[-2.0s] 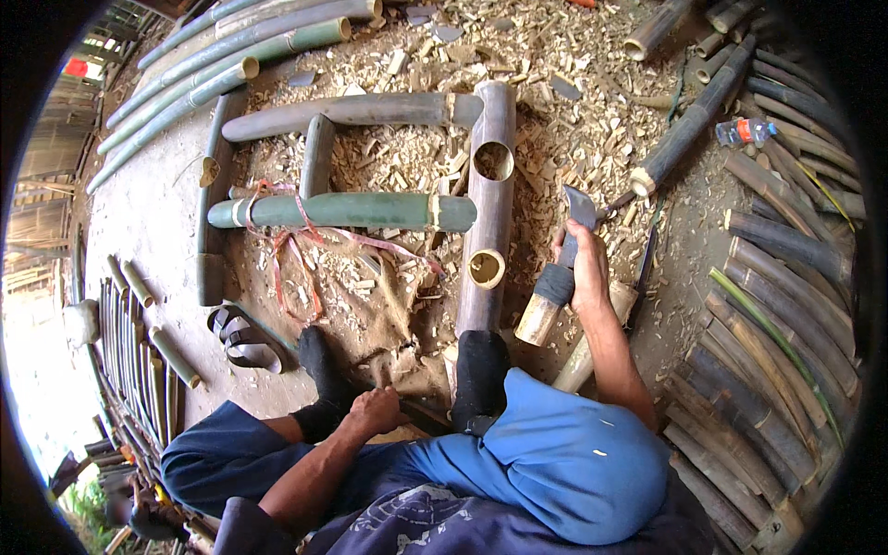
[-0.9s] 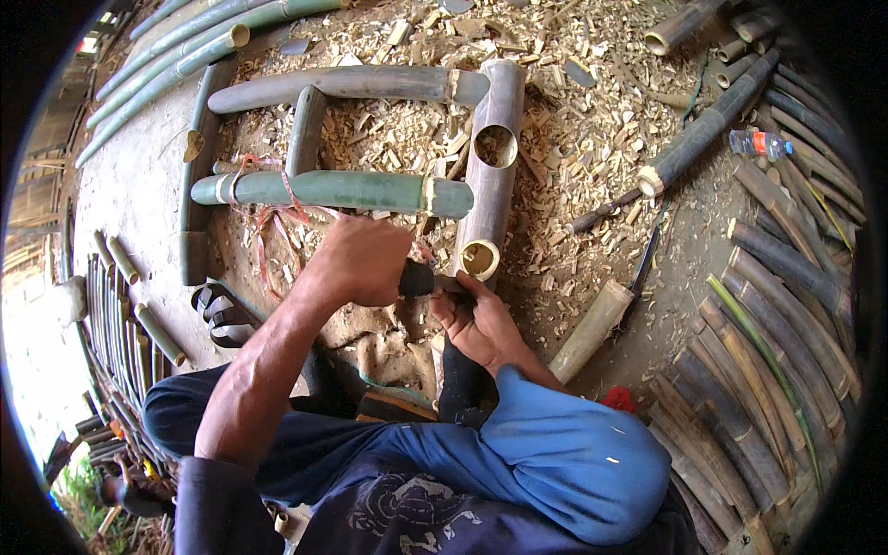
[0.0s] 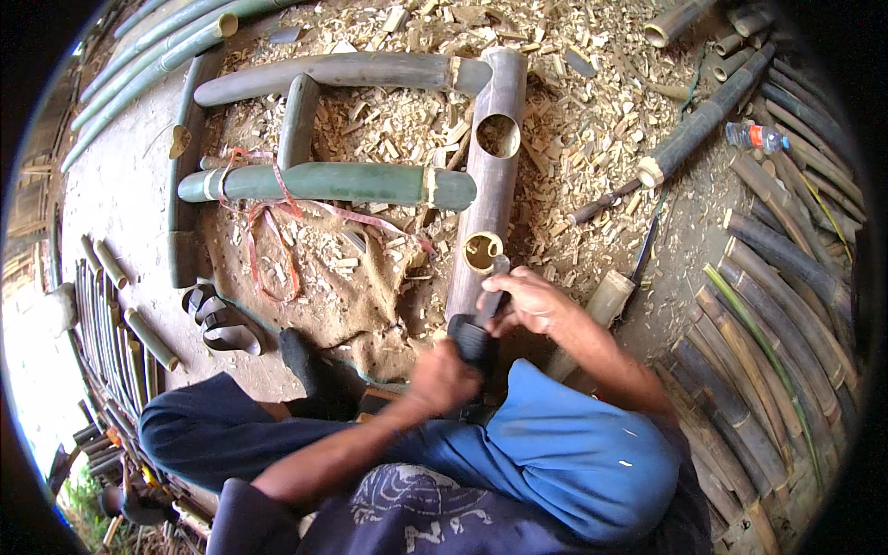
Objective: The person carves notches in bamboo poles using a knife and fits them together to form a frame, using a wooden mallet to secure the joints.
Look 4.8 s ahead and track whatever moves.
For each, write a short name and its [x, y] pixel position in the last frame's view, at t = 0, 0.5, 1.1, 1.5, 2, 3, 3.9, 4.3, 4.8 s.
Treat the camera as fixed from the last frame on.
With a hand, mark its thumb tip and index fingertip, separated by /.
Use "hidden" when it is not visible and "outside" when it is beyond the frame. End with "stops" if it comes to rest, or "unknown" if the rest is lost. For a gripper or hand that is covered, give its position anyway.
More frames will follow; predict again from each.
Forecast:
curved carving knife with black-wrapped wooden handle: [472, 337] [412, 292] [429, 301] [485, 331] [402, 288] [409, 284] [432, 265] [448, 250] [414, 258]
left hand: [455, 367]/[439, 358] [386, 324]/[378, 304] [395, 310]/[389, 307] [491, 364]/[467, 355] [394, 314]/[381, 298] [405, 315]/[382, 297] [422, 274]/[412, 270] [416, 250]/[411, 244] [395, 267]/[397, 254]
right hand: [484, 280]/[477, 294] [466, 272]/[449, 275] [470, 280]/[446, 286] [493, 278]/[485, 289] [455, 255]/[441, 258] [452, 251]/[439, 251] [471, 252]/[462, 247] [475, 246]/[464, 238] [460, 249]/[446, 242]

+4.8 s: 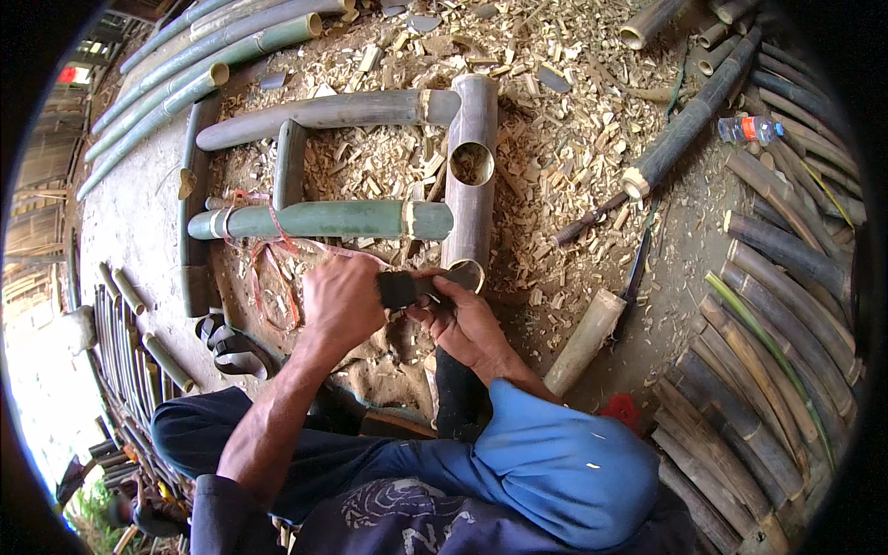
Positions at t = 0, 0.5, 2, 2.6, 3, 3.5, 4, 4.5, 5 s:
curved carving knife with black-wrapped wooden handle: [397, 289] [399, 315] [426, 351] [449, 345] [542, 303] [517, 275] [510, 253] [536, 302] [499, 234]
left hand: [378, 298]/[380, 286] [393, 338]/[378, 319] [430, 379]/[415, 359] [426, 377]/[421, 361] [534, 326]/[582, 300] [525, 289]/[532, 234] [516, 268]/[514, 199] [546, 329]/[581, 299] [503, 245]/[473, 184]
right hand: [441, 278]/[427, 272] [433, 284]/[418, 280] [444, 310]/[442, 316] [454, 317]/[439, 318] [534, 304]/[544, 292] [516, 256]/[518, 250] [515, 251]/[511, 237] [543, 285]/[548, 280] [501, 239]/[499, 233]

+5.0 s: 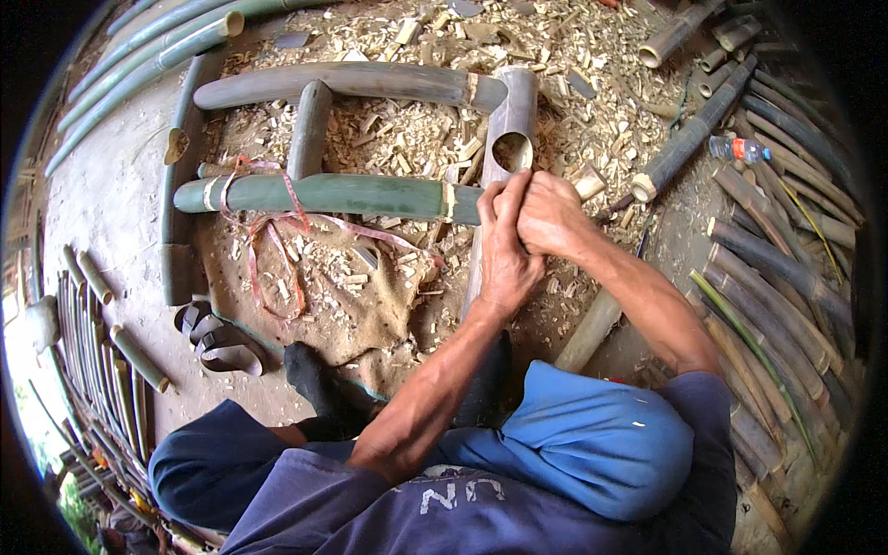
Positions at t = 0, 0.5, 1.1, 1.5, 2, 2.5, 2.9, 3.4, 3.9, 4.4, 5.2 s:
curved carving knife with black-wrapped wooden handle: [534, 222] [563, 280] [542, 276] [553, 292] [549, 281] [515, 318] [544, 311] [505, 346] [432, 313] [422, 314] [438, 310]
left hand: [543, 233]/[528, 172] [576, 292]/[585, 214] [552, 302]/[569, 250] [568, 307]/[571, 251] [573, 296]/[570, 234] [525, 334]/[552, 308] [555, 321]/[572, 276] [496, 362]/[486, 290] [404, 325]/[400, 307] [413, 344]/[400, 326] [406, 321]/[404, 311]
right hand: [526, 227]/[526, 222] [565, 284]/[551, 259] [532, 293]/[526, 273] [548, 297]/[543, 286] [548, 292]/[541, 273] [521, 313]/[519, 304] [521, 295]/[522, 287] [519, 293]/[500, 300] [472, 294]/[448, 297] [464, 284]/[451, 295] [474, 291]/[453, 298]

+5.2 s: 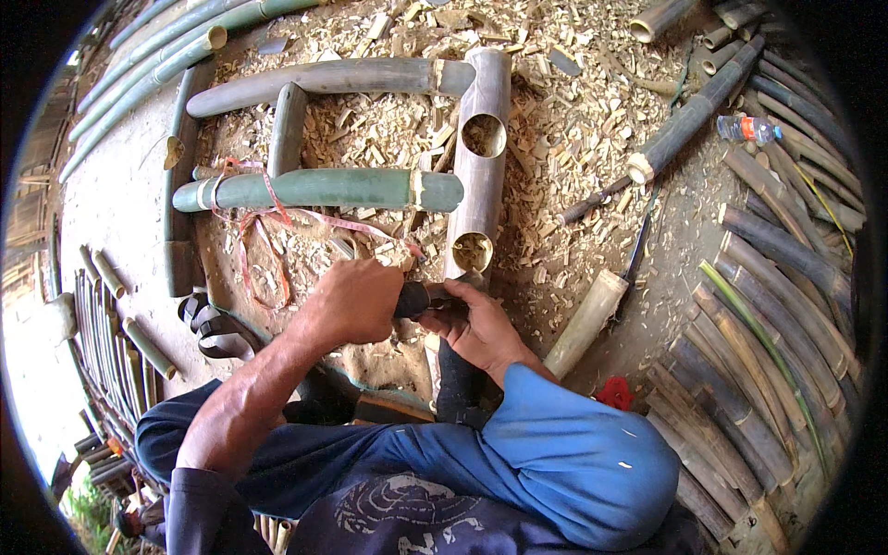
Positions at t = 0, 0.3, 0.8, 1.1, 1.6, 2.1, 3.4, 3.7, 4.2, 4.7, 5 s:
curved carving knife with black-wrapped wooden handle: [411, 300] [448, 334] [409, 312] [408, 253] [400, 284] [458, 267] [554, 279] [537, 244] [527, 235] [499, 307] [535, 290]
left hand: [375, 310]/[375, 300] [439, 359]/[423, 354] [420, 342]/[401, 326] [378, 257]/[377, 252] [390, 313]/[374, 293] [435, 302]/[429, 289] [552, 300]/[591, 268] [546, 248]/[572, 190] [543, 256]/[533, 180] [501, 332]/[546, 306] [551, 309]/[563, 250]
right hand: [451, 281]/[430, 288] [469, 288]/[458, 299] [439, 272]/[433, 284] [455, 247]/[434, 242] [427, 253]/[414, 256] [462, 264]/[444, 259] [546, 260]/[547, 245] [538, 236]/[534, 213] [526, 246]/[519, 233] [495, 317]/[491, 296] [531, 297]/[518, 271]

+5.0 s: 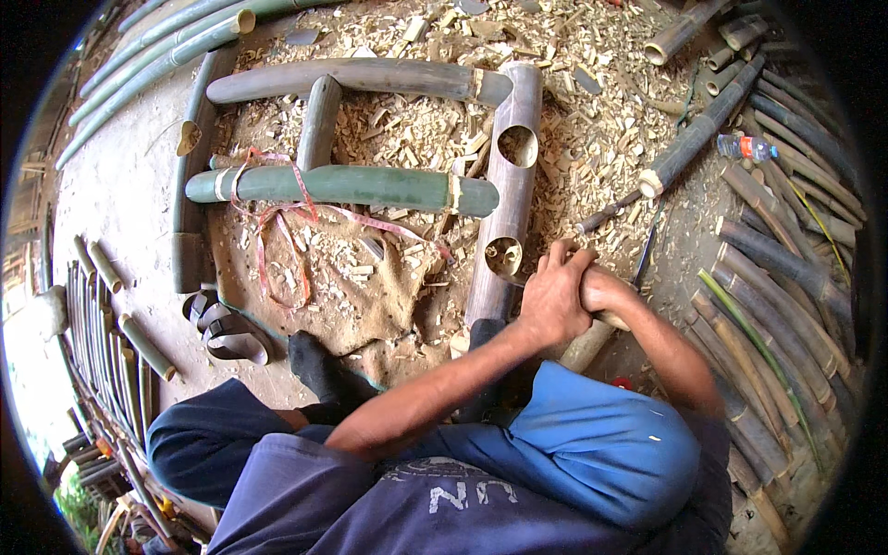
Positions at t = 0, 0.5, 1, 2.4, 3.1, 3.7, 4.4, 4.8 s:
curved carving knife with black-wrapped wooden handle: [558, 296] [516, 386] [446, 260] [479, 281] [567, 260] [546, 229] [547, 319] [498, 333]
left hand: [576, 313]/[587, 259] [513, 352]/[540, 273] [417, 259]/[411, 250] [466, 310]/[459, 299] [581, 273]/[613, 226] [568, 246]/[533, 172] [553, 335]/[598, 265] [496, 367]/[494, 291]
right hand: [551, 303]/[538, 278] [501, 303]/[491, 295] [481, 264]/[457, 256] [496, 279]/[483, 274] [570, 255]/[576, 238] [553, 238]/[555, 231] [546, 322]/[547, 287] [505, 308]/[484, 300]

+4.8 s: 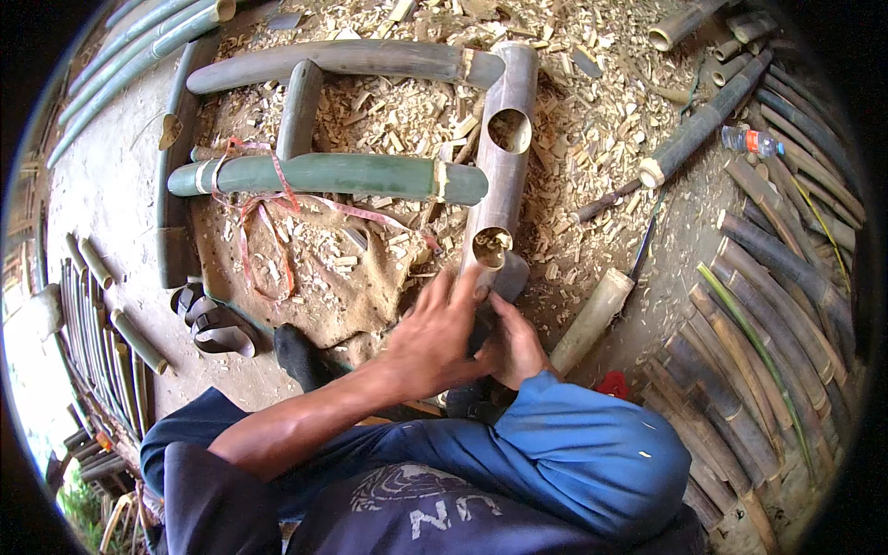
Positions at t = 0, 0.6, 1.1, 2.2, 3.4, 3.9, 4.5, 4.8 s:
curved carving knife with black-wrapped wooden handle: [483, 327] [440, 300] [485, 334] [500, 259] [545, 275] [534, 304] [545, 237] [523, 208]
left hand: [480, 364]/[477, 284] [409, 323]/[403, 306] [494, 367]/[469, 350] [476, 293]/[467, 287] [565, 296]/[577, 230] [545, 318]/[571, 260] [555, 262]/[583, 200] [537, 231]/[518, 166]
right hand: [490, 301]/[468, 291] [476, 275]/[450, 281] [494, 274]/[483, 294] [491, 253]/[464, 248] [548, 288]/[540, 260] [532, 305]/[527, 278] [539, 238]/[537, 222] [510, 216]/[513, 215]

